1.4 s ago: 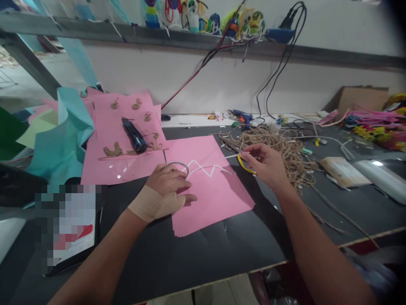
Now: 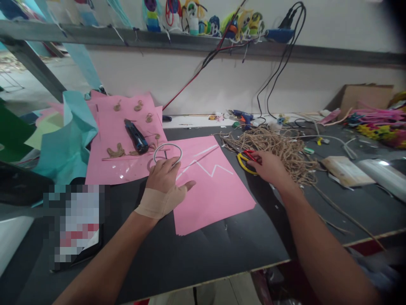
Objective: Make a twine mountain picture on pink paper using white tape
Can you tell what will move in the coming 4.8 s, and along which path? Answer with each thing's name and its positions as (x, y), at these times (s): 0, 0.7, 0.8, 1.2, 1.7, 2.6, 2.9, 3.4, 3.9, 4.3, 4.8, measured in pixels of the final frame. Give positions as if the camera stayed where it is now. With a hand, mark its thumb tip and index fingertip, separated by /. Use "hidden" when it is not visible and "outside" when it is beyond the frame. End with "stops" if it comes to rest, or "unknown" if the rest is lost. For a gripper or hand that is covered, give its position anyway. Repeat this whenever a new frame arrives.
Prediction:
scissors with red and yellow handles: (246, 158) (254, 144) (253, 147) (262, 141) (248, 152) (214, 179) (210, 180) (208, 180) (209, 175) (216, 188) (246, 212)
thin roll of white tape: (167, 156) (173, 157) (173, 157) (171, 157) (172, 158) hidden hidden hidden (164, 155) (152, 164) (152, 164)
long strip of white tape: (200, 157) (196, 149) (196, 149) (190, 150) (191, 150) (190, 145) (191, 145) (190, 145) (172, 154) (181, 158) (178, 168)
left hand: (192, 181)/(183, 165) (188, 178)/(184, 162) (187, 178)/(184, 162) (186, 176)/(183, 159) (186, 176)/(182, 162) (183, 172)/(180, 158) (185, 173)/(184, 163) (183, 173)/(182, 161) (176, 170)/(176, 156) (186, 177)/(188, 167) (184, 173)/(183, 160)
right hand: (247, 162)/(249, 158) (253, 144)/(250, 152) (258, 140)/(249, 154) (249, 147)/(262, 143) unknown

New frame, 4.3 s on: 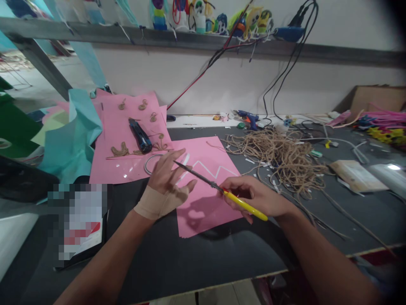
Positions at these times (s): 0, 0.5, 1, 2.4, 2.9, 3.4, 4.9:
scissors with red and yellow handles: (223, 191) (255, 217) (261, 163) (271, 164) stops
long strip of white tape: (186, 158) (183, 168) (188, 171) (190, 170) (192, 176) (199, 179) (200, 176)
left hand: (190, 178)/(193, 168) (189, 174)/(188, 160) (186, 176)/(189, 163) (186, 174)/(186, 165) (186, 178)/(188, 173) (189, 180)/(190, 176) (186, 179)/(183, 183)
right hand: (225, 204)/(221, 200) (265, 226)/(250, 213) (259, 161)/(265, 162) (196, 215)/(194, 212) (197, 174)/(198, 171) (201, 184)/(200, 177) (213, 173)/(220, 178)

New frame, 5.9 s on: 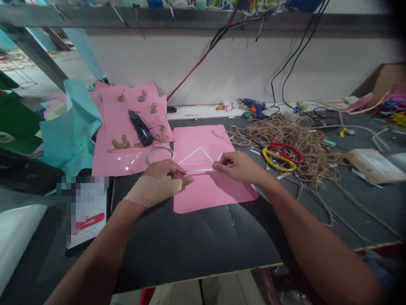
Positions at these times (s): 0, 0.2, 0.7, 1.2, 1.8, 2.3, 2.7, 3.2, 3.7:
left hand: (192, 179)/(186, 178) (191, 182)/(187, 178) (188, 186)/(185, 176) (184, 181)/(180, 175) (183, 180)/(178, 176) (185, 182)/(182, 177) stops

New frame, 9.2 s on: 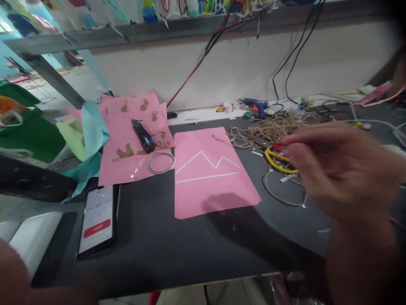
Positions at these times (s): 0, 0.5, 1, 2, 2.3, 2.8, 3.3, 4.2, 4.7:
thin roll of white tape: (161, 163) (161, 163) (161, 163) (179, 155) (177, 157) (184, 159) (197, 163) (188, 160) (184, 161)

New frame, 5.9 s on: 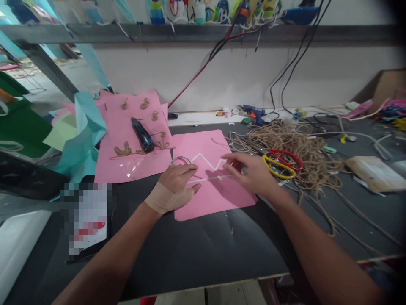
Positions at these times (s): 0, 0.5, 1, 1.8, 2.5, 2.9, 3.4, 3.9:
scissors with red and yellow handles: (278, 161) (270, 159) (275, 138) (224, 171) (215, 173) (215, 173) (231, 159) (242, 159)
thin roll of white tape: (181, 165) (179, 164) (185, 165) (182, 170) (183, 174) (182, 174) (175, 169) (183, 170)
left hand: (198, 182)/(200, 172) (198, 180)/(199, 175) (195, 172)/(190, 147) (198, 175)/(186, 141) (202, 178)/(199, 154) (202, 178)/(200, 152) (198, 174)/(193, 147) (191, 177)/(190, 157)
right hand: (226, 166)/(222, 159) (273, 164)/(275, 161) (262, 150)/(275, 138) (229, 179)/(227, 167) (221, 184)/(220, 169) (220, 183)/(218, 170) (233, 166)/(238, 161) (237, 160)/(235, 155)

